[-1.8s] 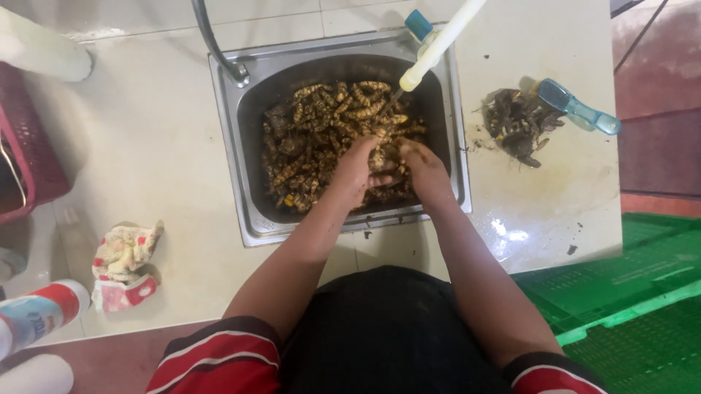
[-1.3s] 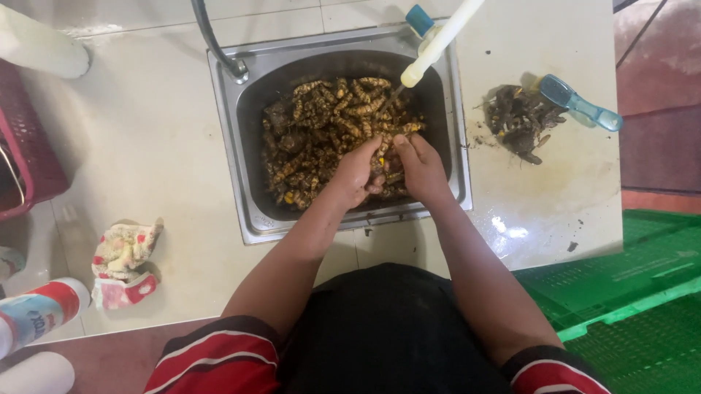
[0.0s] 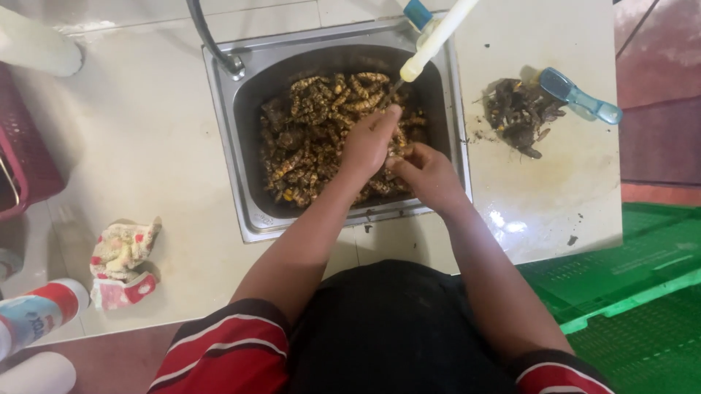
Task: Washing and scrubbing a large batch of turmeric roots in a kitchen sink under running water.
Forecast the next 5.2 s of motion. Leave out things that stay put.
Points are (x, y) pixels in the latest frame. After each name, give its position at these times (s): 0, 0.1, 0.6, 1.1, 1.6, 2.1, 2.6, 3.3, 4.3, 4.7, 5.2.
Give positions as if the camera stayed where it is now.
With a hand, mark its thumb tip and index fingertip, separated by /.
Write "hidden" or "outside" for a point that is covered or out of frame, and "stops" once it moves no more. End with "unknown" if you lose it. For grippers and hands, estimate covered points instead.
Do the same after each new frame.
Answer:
handful of turmeric roots: (394, 148) (394, 146) (395, 153) (393, 139) (396, 128) (400, 130) (385, 112) (378, 102) hidden hidden hidden
dark round turmeric root: hidden hidden hidden hidden hidden hidden (376, 168) (376, 168) (387, 90) (402, 98) (386, 79)
left hand: (398, 107)/(399, 127) (388, 106)/(394, 120) (387, 136)/(385, 134) (387, 109)/(398, 120) (397, 91)/(403, 86) (406, 116)/(408, 118) (398, 114)/(394, 110) (390, 110)/(395, 96) (397, 109)/(393, 82) (419, 72)/(420, 87) (406, 98)/(390, 69)
right hand: (389, 164)/(395, 163) (394, 157)/(397, 161) (396, 158)/(394, 163) (409, 148)/(417, 123) (402, 131)/(402, 127) (392, 142)/(395, 159) (505, 121)/(507, 113) (444, 165)/(445, 160) stops

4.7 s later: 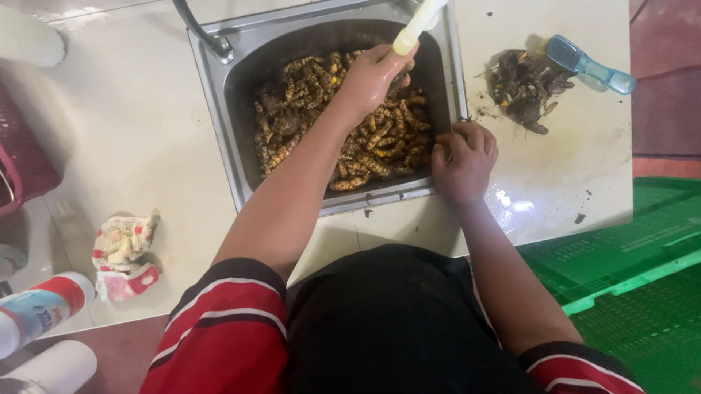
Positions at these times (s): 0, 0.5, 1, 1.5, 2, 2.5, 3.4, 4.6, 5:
dark round turmeric root: (396, 74) (380, 54) (395, 74) (391, 79) (385, 79) (386, 92) (383, 86) (339, 85) (339, 85)
ridged turmeric root: hidden hidden hidden hidden hidden hidden hidden (344, 108) (402, 46)
left hand: (414, 45)/(416, 62) (401, 75)/(384, 44) (388, 47)/(399, 58) (378, 47)/(380, 56) (413, 74)/(403, 72) (399, 57)/(396, 59) (386, 59)/(390, 63) (361, 124)/(359, 124) (409, 50)/(417, 50)

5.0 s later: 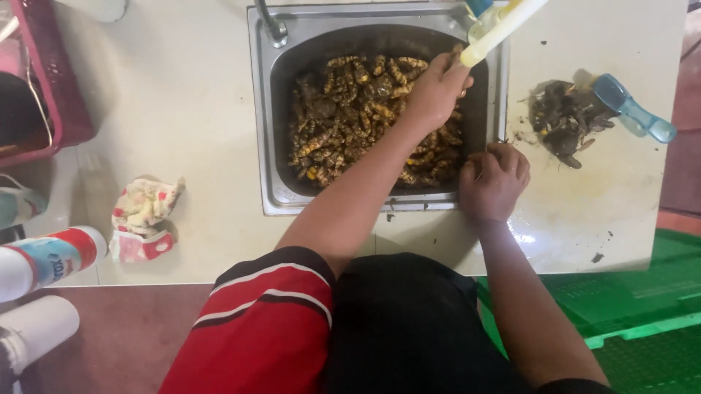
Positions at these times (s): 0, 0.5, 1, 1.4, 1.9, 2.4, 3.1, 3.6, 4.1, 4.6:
ridged turmeric root: (457, 60) (448, 76) (445, 100) (434, 87) hidden hidden hidden hidden hidden hidden
small brown turmeric root: hidden hidden hidden hidden hidden hidden (338, 144) (399, 121) (432, 91) (448, 87)
left hand: (464, 65)/(470, 66) (467, 87)/(459, 67) (449, 75)/(450, 82) (454, 81)/(444, 85) (363, 96)/(362, 85) (374, 129)/(357, 125) (363, 152)/(344, 142) (395, 130)/(389, 114) (433, 80)/(448, 77) (453, 55)/(461, 88)

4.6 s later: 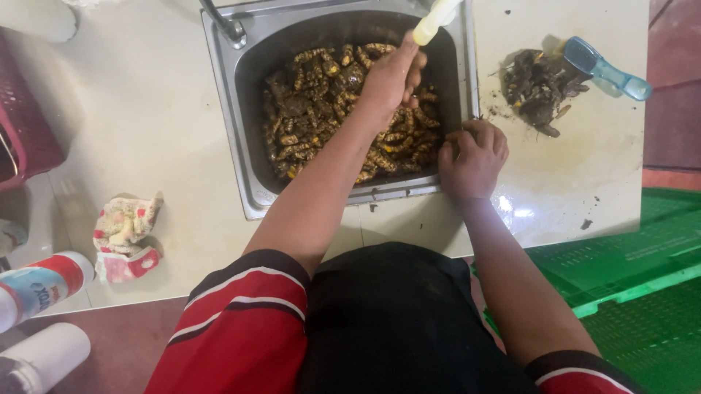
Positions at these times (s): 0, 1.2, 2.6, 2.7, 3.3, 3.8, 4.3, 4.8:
left hand: (412, 37)/(426, 71) (406, 58)/(417, 57) (399, 58)/(388, 65) (400, 61)/(386, 65) (413, 60)/(404, 79) (418, 47)/(412, 58) (407, 81)/(426, 56) (404, 55)/(421, 55)

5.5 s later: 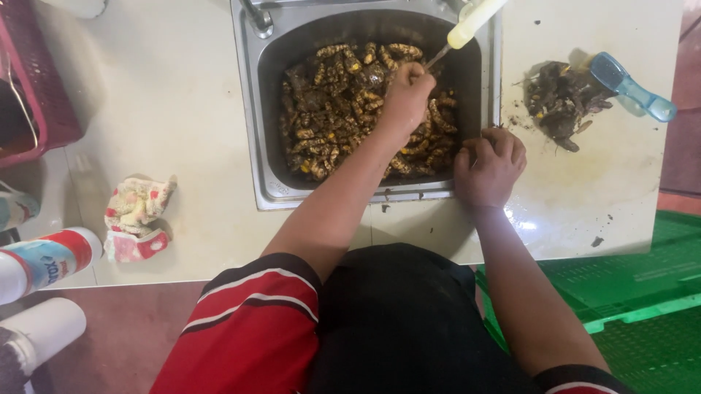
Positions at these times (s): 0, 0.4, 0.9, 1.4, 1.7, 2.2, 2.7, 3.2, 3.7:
orange-tipped turmeric root: hidden hidden hidden hidden hidden hidden (347, 121) (393, 102) (424, 83)
left hand: (430, 80)/(423, 81) (437, 91)/(427, 90) (357, 131)/(339, 119) (345, 144)/(334, 123) (336, 104)/(332, 76) (336, 97)/(324, 91) (350, 121)/(350, 109) (390, 106)/(398, 92) (426, 79)/(443, 65)

